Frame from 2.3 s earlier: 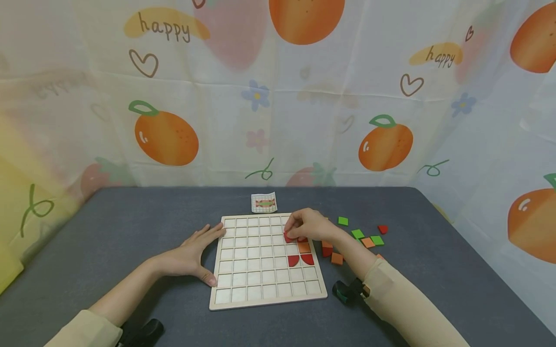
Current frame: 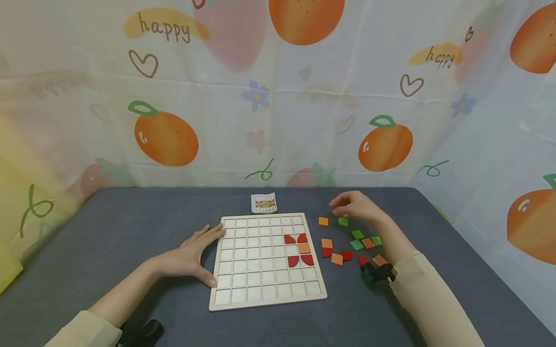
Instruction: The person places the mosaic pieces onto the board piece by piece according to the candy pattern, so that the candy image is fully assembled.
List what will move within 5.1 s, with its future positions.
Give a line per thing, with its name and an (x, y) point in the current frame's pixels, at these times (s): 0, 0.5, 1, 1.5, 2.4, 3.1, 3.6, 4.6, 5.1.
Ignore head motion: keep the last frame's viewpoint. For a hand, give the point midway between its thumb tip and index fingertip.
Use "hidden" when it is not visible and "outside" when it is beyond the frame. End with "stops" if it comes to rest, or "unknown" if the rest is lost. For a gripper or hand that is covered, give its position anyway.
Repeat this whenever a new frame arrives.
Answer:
bright green square tile: (343, 222) (343, 222) (343, 222) (343, 221) (337, 217) (319, 219) (302, 230) (292, 248) (292, 249)
right hand: (326, 209) (334, 215) (336, 219) (336, 221) (331, 213) (313, 214) (297, 226) (286, 244) (286, 245)

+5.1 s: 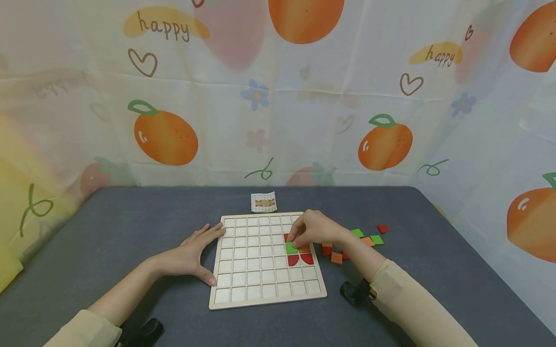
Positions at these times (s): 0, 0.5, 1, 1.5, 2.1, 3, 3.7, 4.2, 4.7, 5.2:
bright green square tile: (357, 232) (357, 232) (357, 232) (357, 232) (357, 232) (356, 232) (355, 229) (352, 226) (337, 225) (317, 230)
right hand: (286, 244) (286, 245) (297, 230) (324, 222) (344, 226) (350, 232) (349, 230) (345, 224) (329, 223) (310, 226)

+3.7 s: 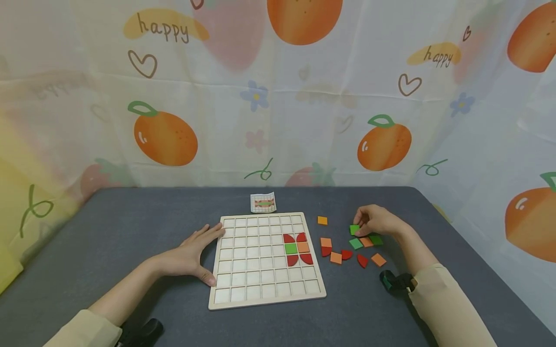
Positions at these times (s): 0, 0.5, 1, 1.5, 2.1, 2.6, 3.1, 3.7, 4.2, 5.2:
bright green square tile: (354, 229) (351, 226) (337, 225) (316, 230) (291, 238) (281, 245) (278, 248) stops
right hand: (349, 230) (345, 224) (328, 223) (309, 226) (285, 233) (275, 240) (273, 244) (272, 246) (276, 235) (323, 220)

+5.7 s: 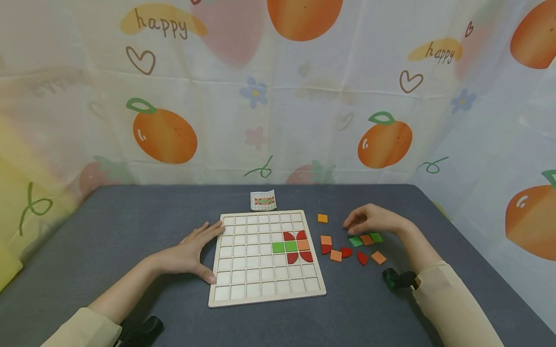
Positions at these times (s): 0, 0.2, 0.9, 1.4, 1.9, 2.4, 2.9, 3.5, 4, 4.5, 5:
teal green square tile: (355, 241) (355, 241) (355, 240) (354, 236) (353, 232) (346, 226) (331, 225) (301, 223) (271, 228) (260, 234) (266, 247)
right hand: (341, 230) (344, 233) (348, 241) (348, 238) (345, 231) (336, 225) (324, 223) (295, 221) (265, 224) (253, 229) (259, 242)

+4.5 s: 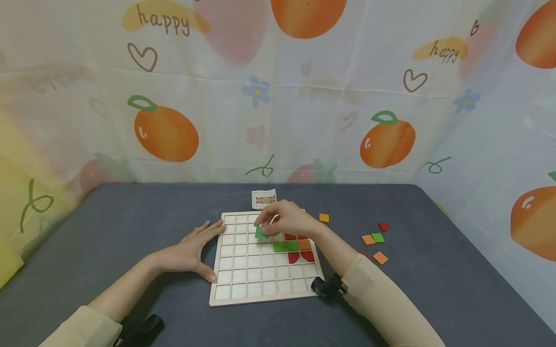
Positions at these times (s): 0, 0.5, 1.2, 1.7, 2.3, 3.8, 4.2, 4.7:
teal green square tile: (261, 233) (267, 246) stops
right hand: (255, 229) (261, 241) (260, 244) (260, 236) (278, 225) (358, 226) (367, 231) (369, 237)

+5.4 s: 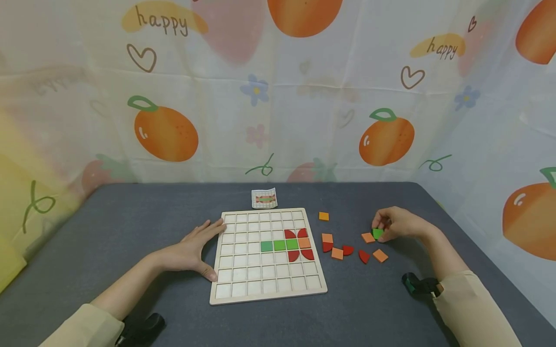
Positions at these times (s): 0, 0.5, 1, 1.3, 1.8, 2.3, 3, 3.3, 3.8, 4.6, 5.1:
bright green square tile: (378, 233) (374, 228) (347, 224) (320, 227) (285, 232) (257, 236) (254, 245) stops
right hand: (369, 234) (365, 227) (340, 224) (314, 224) (278, 228) (253, 232) (248, 240) (247, 240) (248, 243) (253, 231) (279, 208)

